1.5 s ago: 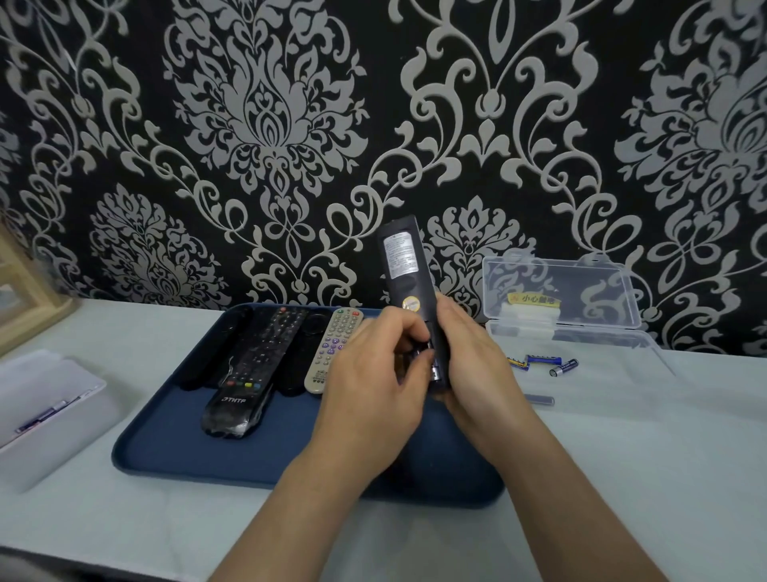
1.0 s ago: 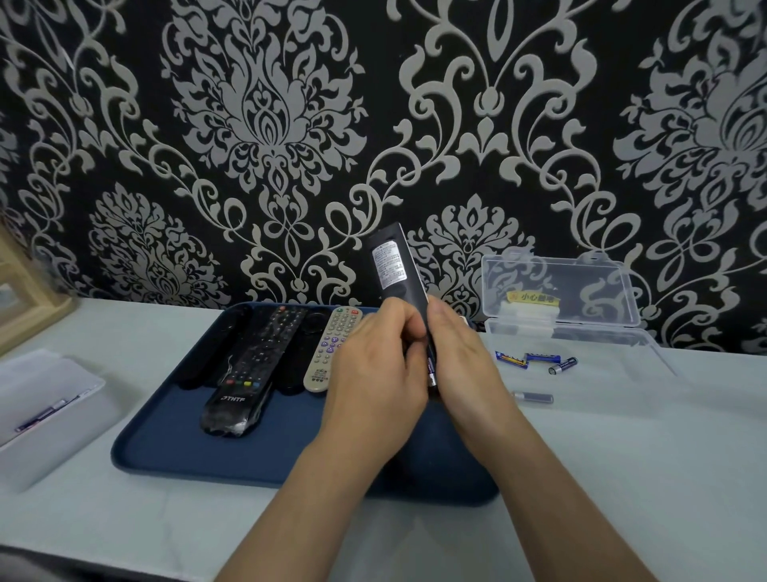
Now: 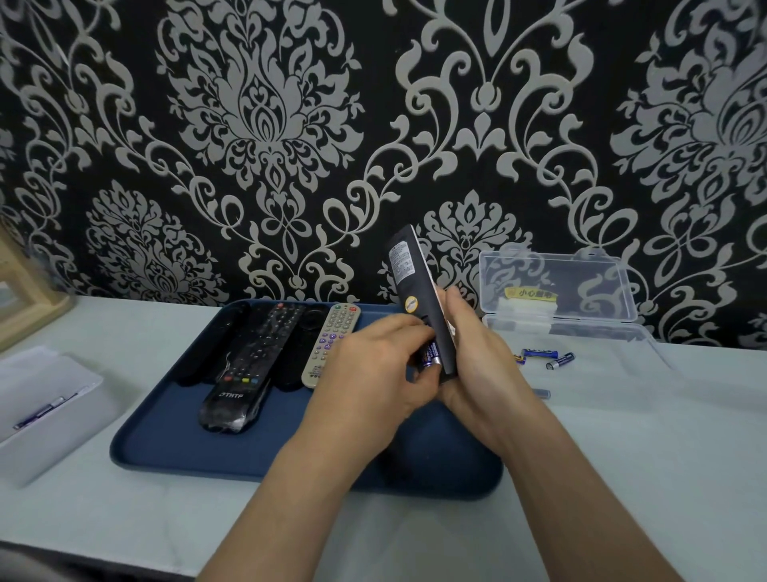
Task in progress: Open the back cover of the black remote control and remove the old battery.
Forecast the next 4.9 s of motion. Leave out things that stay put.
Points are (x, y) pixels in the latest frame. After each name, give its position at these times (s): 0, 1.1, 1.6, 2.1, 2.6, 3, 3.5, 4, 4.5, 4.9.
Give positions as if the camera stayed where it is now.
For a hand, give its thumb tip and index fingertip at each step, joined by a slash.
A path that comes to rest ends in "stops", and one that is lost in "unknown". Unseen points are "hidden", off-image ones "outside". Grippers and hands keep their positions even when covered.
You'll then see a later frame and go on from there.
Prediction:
black-backed remote with white face: (423, 302) (422, 309) (416, 306) (417, 305) (417, 307) (426, 305) (434, 305) (411, 315) (369, 310) (218, 350)
purple-blue battery: (433, 350) (357, 338) hidden hidden hidden hidden hidden hidden hidden hidden
purple-blue battery: hidden (425, 342) (426, 348) (426, 348) (427, 347) (433, 343) (436, 334) (377, 334) hidden hidden
left hand: (441, 360)/(438, 340) (354, 314)/(365, 309) (423, 357)/(417, 332) (430, 365)/(426, 325) (426, 357)/(425, 339) (431, 349)/(435, 322) (452, 353)/(452, 327) (368, 289)/(391, 322) (354, 297)/(341, 348) (138, 353)/(159, 341)
right hand: (443, 288)/(403, 299) (450, 287)/(403, 302) (447, 286)/(404, 307) (443, 285)/(399, 305) (438, 293)/(404, 300) (445, 298)/(417, 294) (456, 292)/(415, 301) (428, 298)/(396, 311) (361, 338)/(355, 297) (212, 358)/(196, 348)

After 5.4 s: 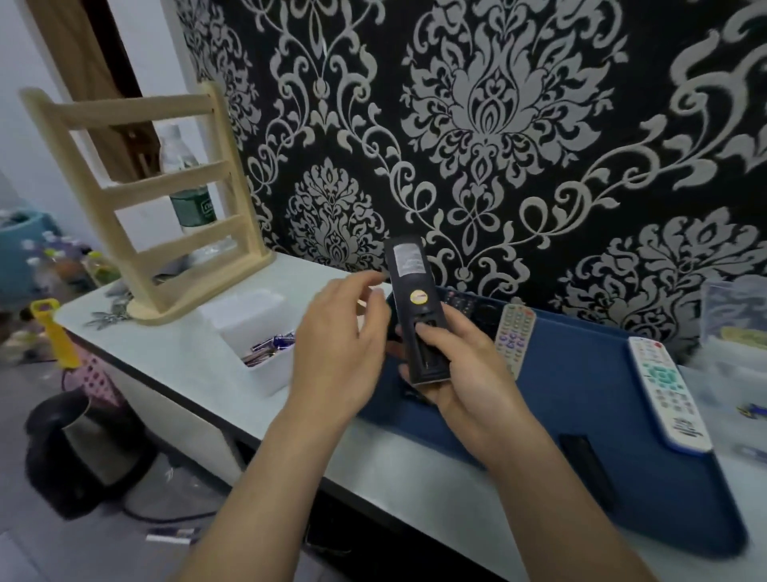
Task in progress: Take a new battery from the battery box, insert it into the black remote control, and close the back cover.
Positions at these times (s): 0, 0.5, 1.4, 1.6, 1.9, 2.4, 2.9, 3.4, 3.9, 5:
black-backed remote with white face: (418, 310) (704, 292) outside outside outside outside (742, 339) (607, 305) (610, 306) (623, 306)
blue and yellow battery: hidden hidden hidden hidden hidden outside outside (739, 342) (735, 350) hidden
left hand: (375, 284)/(383, 270) (658, 363)/(684, 321) outside outside outside outside (730, 307)/(752, 365) (612, 286)/(628, 308) (647, 315)/(646, 326) (656, 331)/(662, 321)
right hand: (415, 323)/(405, 296) (666, 336)/(671, 321) outside outside outside outside outside (692, 343)/(694, 350) (680, 337)/(692, 343) (653, 353)/(636, 353)

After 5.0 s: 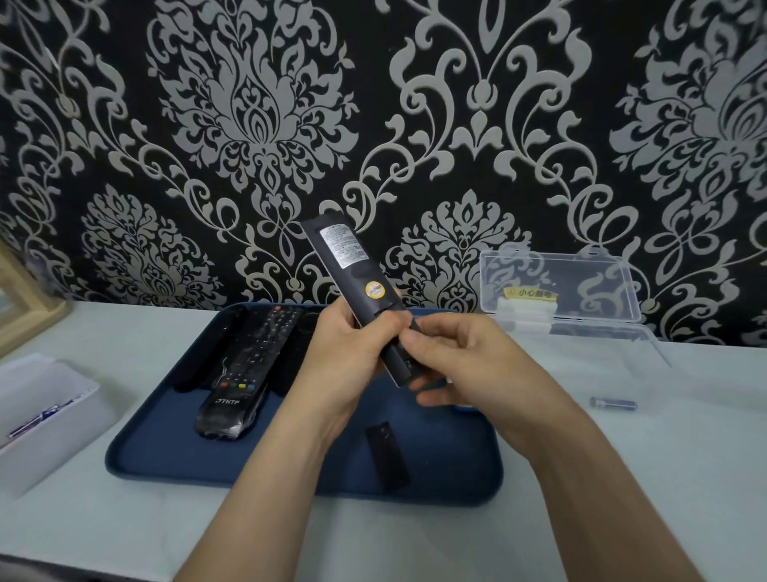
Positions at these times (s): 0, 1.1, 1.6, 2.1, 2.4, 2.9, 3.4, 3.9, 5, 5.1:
black-backed remote with white face: (372, 298) (427, 289) (421, 287) (414, 278) (411, 275) (441, 283) (441, 286) (426, 298) stops
black battery cover: (387, 455) (387, 455) (387, 455) (387, 455) (387, 455) (387, 455) (387, 455) (410, 449) (432, 342) (429, 341)
blue and yellow battery: hidden (442, 329) (439, 328) (430, 326) (430, 322) (446, 324) (452, 333) (441, 347) hidden hidden
blue and yellow battery: hidden (365, 303) (406, 317) (414, 321) (419, 323) (430, 328) (439, 333) (429, 349) hidden hidden
left hand: (406, 313)/(406, 304) (361, 284)/(361, 277) (415, 295)/(424, 295) (406, 307)/(429, 270) (429, 314)/(424, 284) (430, 332)/(439, 296) (417, 482)/(401, 410) (449, 487)/(445, 426) (454, 368)/(430, 290) (450, 368)/(424, 300)
right hand: (397, 336)/(389, 339) (426, 318)/(440, 307) (425, 310)/(434, 298) (430, 302)/(426, 294) (435, 304)/(431, 295) (431, 316)/(437, 298) (436, 329)/(448, 302) (428, 320)/(430, 312) (432, 306)/(411, 304) (437, 300)/(409, 303)

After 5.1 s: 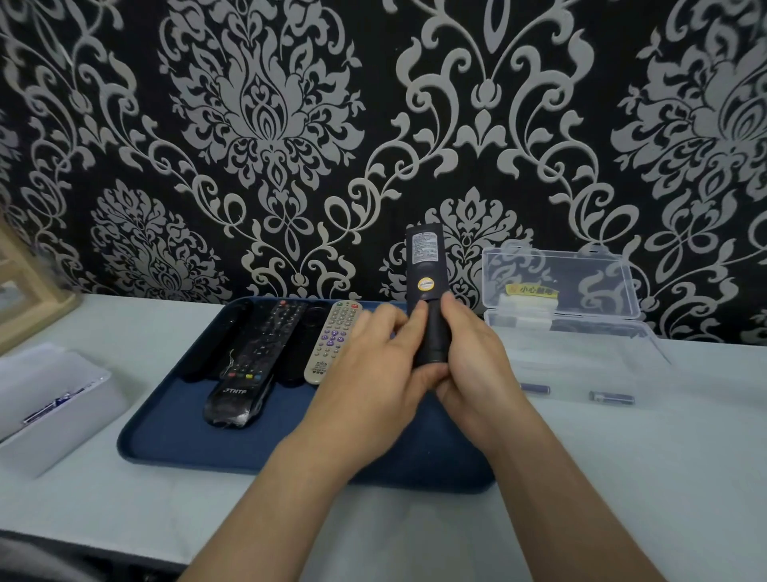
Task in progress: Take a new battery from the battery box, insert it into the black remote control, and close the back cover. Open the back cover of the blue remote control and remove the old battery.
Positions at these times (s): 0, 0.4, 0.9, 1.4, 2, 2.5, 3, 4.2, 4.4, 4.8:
black-backed remote with white face: (428, 294) (420, 287) (415, 285) (392, 301) (373, 355) (368, 350) (367, 345) hidden hidden (367, 347)
black battery cover: (433, 332) (426, 327) (412, 328) hidden hidden hidden hidden hidden hidden hidden
blue-backed remote with white face: hidden hidden hidden hidden (460, 351) (454, 353) (430, 347) (409, 322) (403, 328) (418, 317)
blue battery cover: hidden hidden hidden hidden hidden hidden hidden (423, 350) (417, 349) (397, 347)
left hand: (453, 358)/(427, 294) (439, 357)/(424, 311) (418, 358)/(420, 301) (402, 325)/(414, 321) (366, 372)/(366, 357) (392, 393)/(388, 358) (374, 383)/(378, 355) (427, 345)/(414, 316) (416, 340)/(409, 318) (432, 355)/(439, 345)
right hand: (441, 294)/(412, 296) (455, 275)/(403, 294) (424, 298)/(403, 300) (407, 311)/(387, 290) (380, 372)/(368, 352) (418, 386)/(420, 329) (427, 349)/(429, 352) (426, 304)/(397, 298) (423, 308)/(388, 307) (428, 298)/(396, 313)

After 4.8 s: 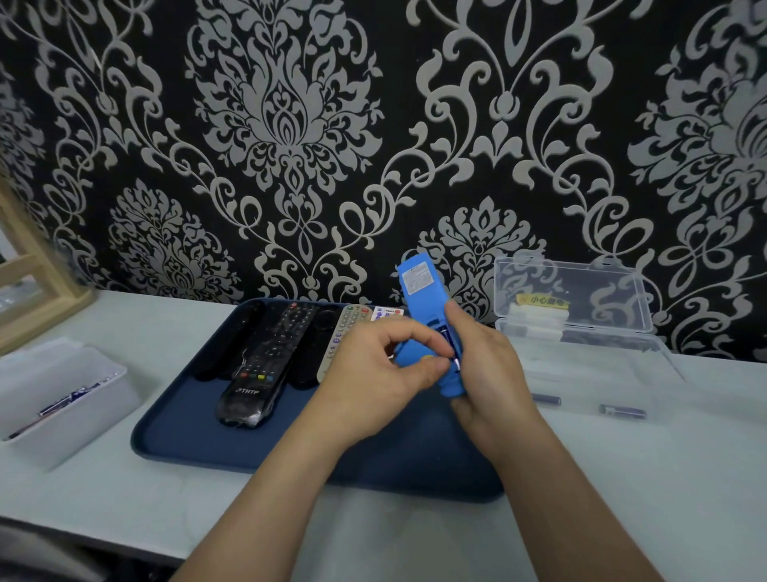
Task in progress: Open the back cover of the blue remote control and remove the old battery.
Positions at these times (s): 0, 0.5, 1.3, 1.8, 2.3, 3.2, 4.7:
blue-backed remote with white face: (434, 324) (454, 326) (442, 320) (439, 319) (433, 347) (408, 309) (407, 306)
blue battery cover: (413, 353) (413, 389) (413, 437) stops
purple and silver battery: hidden (465, 351) (447, 351) (448, 350) (451, 348) (425, 338) (433, 336)
left hand: (446, 362)/(453, 352) (396, 377)/(435, 367) (419, 350)/(423, 332) (430, 357)/(429, 313) (443, 346)/(416, 329) (425, 342)/(417, 324) (430, 347)/(432, 296)
right hand: (443, 305)/(411, 319) (464, 310)/(440, 312) (451, 316)/(426, 307) (448, 312)/(422, 302) (437, 336)/(437, 303) (418, 357)/(409, 326) (440, 307)/(413, 309)

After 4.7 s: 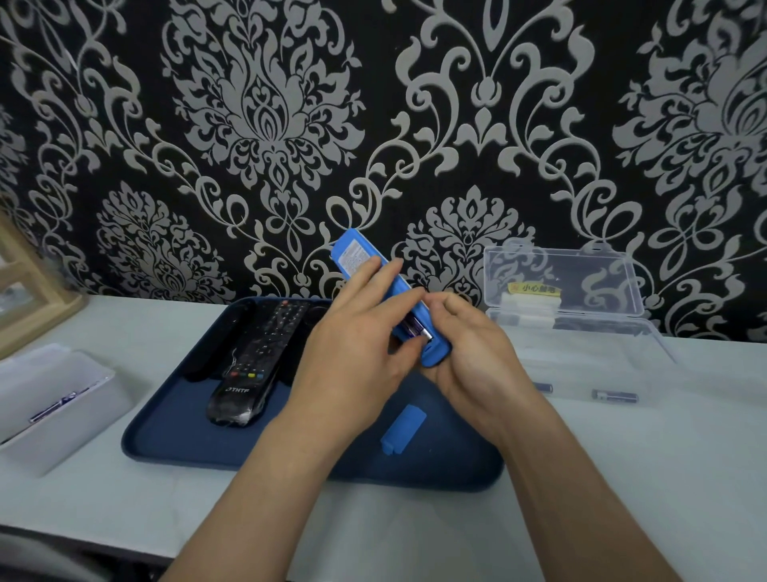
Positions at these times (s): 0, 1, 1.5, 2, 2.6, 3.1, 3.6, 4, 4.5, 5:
blue-backed remote with white face: (391, 298) (390, 300) (411, 298) (407, 296) (404, 283) (411, 281) (394, 283) (405, 293) (409, 301) (412, 297)
purple and silver battery: (419, 328) hidden hidden hidden hidden (364, 322) (347, 317) (349, 315) stops
left hand: (417, 338)/(418, 287) (417, 335)/(424, 301) (439, 339)/(445, 314) (367, 297)/(379, 295) (396, 294)/(410, 282) (402, 303)/(408, 287) (393, 300)/(398, 289) (379, 283)/(345, 259) (403, 303)/(398, 281) (409, 307)/(402, 280)
right hand: (426, 298)/(398, 301) (421, 303)/(395, 307) (439, 302)/(408, 298) (439, 299)/(410, 301) (409, 314)/(392, 282) (402, 317)/(395, 273) (400, 332)/(384, 292) (434, 300)/(428, 285) (404, 315)/(391, 299) (399, 321)/(381, 300)

